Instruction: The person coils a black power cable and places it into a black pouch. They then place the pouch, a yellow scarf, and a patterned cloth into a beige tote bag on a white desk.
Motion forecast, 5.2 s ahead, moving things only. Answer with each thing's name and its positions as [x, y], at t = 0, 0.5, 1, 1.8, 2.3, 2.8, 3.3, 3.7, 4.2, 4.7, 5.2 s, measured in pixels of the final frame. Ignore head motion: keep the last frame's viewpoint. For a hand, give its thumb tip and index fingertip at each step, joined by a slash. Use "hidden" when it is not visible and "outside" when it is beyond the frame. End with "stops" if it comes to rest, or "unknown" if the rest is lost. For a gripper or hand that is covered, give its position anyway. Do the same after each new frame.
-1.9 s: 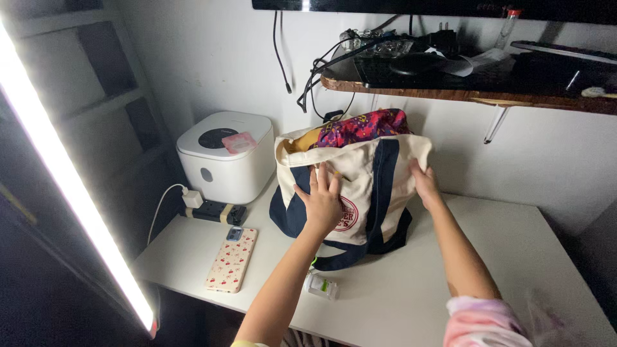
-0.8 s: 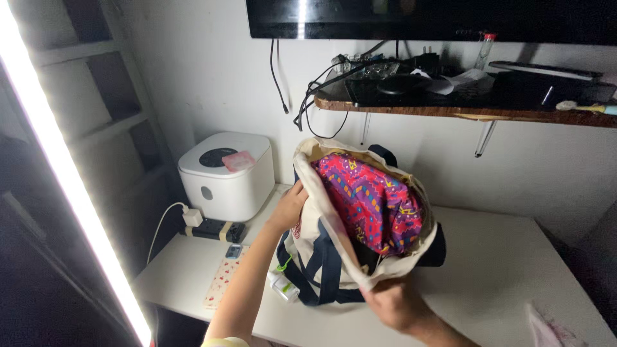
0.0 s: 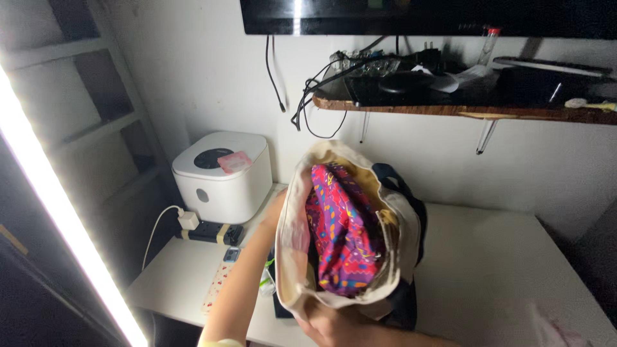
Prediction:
beige tote bag with navy straps: [347, 241] [348, 225] [348, 231] [350, 228] [349, 225] [352, 226] [333, 227] [330, 215] [331, 219] [328, 222] [323, 218]
left hand: [307, 205]/[306, 191] [296, 225]/[295, 213] [352, 303]/[302, 266] [371, 294]/[333, 267] [384, 294]/[329, 264] [329, 261]/[298, 234] [305, 256]/[270, 218] [288, 233]/[270, 216] [289, 213]/[282, 200] [327, 210]/[316, 204] [325, 216]/[313, 205]
right hand: [302, 317]/[302, 310] [288, 262]/[296, 269] [362, 321]/[344, 308] [388, 172]/[386, 155] [363, 165]/[353, 165] [411, 208]/[416, 203] [396, 253]/[398, 248] [369, 239]/[372, 234] [380, 245]/[376, 239] [385, 248]/[383, 241] [390, 217]/[382, 209]

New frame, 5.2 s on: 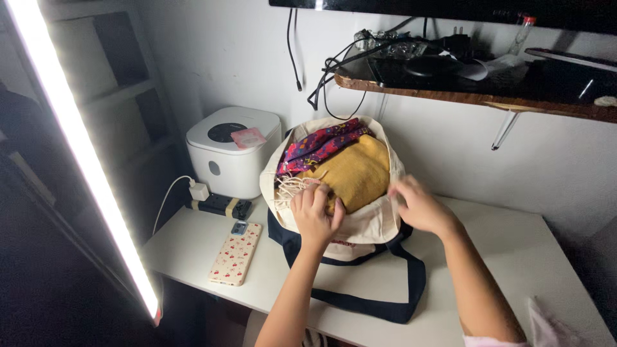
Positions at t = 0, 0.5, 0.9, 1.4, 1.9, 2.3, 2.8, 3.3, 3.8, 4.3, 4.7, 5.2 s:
pink and purple patterned pouch: [321, 146] [302, 155] [306, 157] [372, 201] [493, 215] [502, 222] [527, 224] stops
yellow fringed scarf: [352, 173] [352, 173] [352, 173] [352, 173] [352, 173] [352, 173] [352, 173] [351, 176] [367, 167] [413, 177] [489, 200] [504, 266]
left hand: [338, 200]/[327, 187] [336, 201]/[325, 187] [336, 201]/[325, 188] [339, 206]/[325, 191] [337, 205]/[326, 192] [337, 206]/[327, 192] [339, 205]/[327, 191] [340, 209]/[328, 192] [340, 209]/[316, 184] [343, 214]/[307, 182] [342, 220]/[326, 191] [347, 213]/[339, 203]
right hand: [401, 206]/[394, 197] [316, 149]/[295, 135] [331, 147]/[321, 144] [402, 198]/[402, 199] [501, 220]/[489, 210] [484, 229]/[476, 221] [417, 186]/[415, 174] [351, 153]/[372, 126] [401, 160]/[406, 139] [470, 168]/[474, 148] [522, 181]/[531, 172] [520, 206]/[553, 191]

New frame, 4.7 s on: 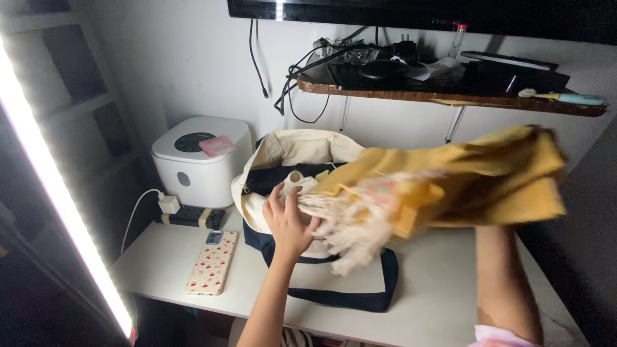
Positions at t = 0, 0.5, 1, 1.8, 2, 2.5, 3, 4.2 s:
beige tote bag with navy straps: [304, 202] [309, 196] [308, 195] stops
yellow fringed scarf: [443, 185] [461, 243] [461, 258] [455, 254] [461, 221] [472, 233] [490, 255] [490, 255]
small white cloth: [535, 314] [535, 314] [535, 314] [535, 314] [535, 314] [535, 314] [522, 304] [398, 247]
left hand: [317, 217]/[298, 190] [320, 209]/[312, 201] [318, 210]/[314, 204] stops
right hand: [473, 167]/[480, 160] [474, 191]/[499, 175] [398, 243]/[387, 231] [463, 225]/[448, 212] [462, 204]/[448, 196] [477, 259]/[461, 257] [506, 321]/[524, 295] [390, 265]/[385, 239]

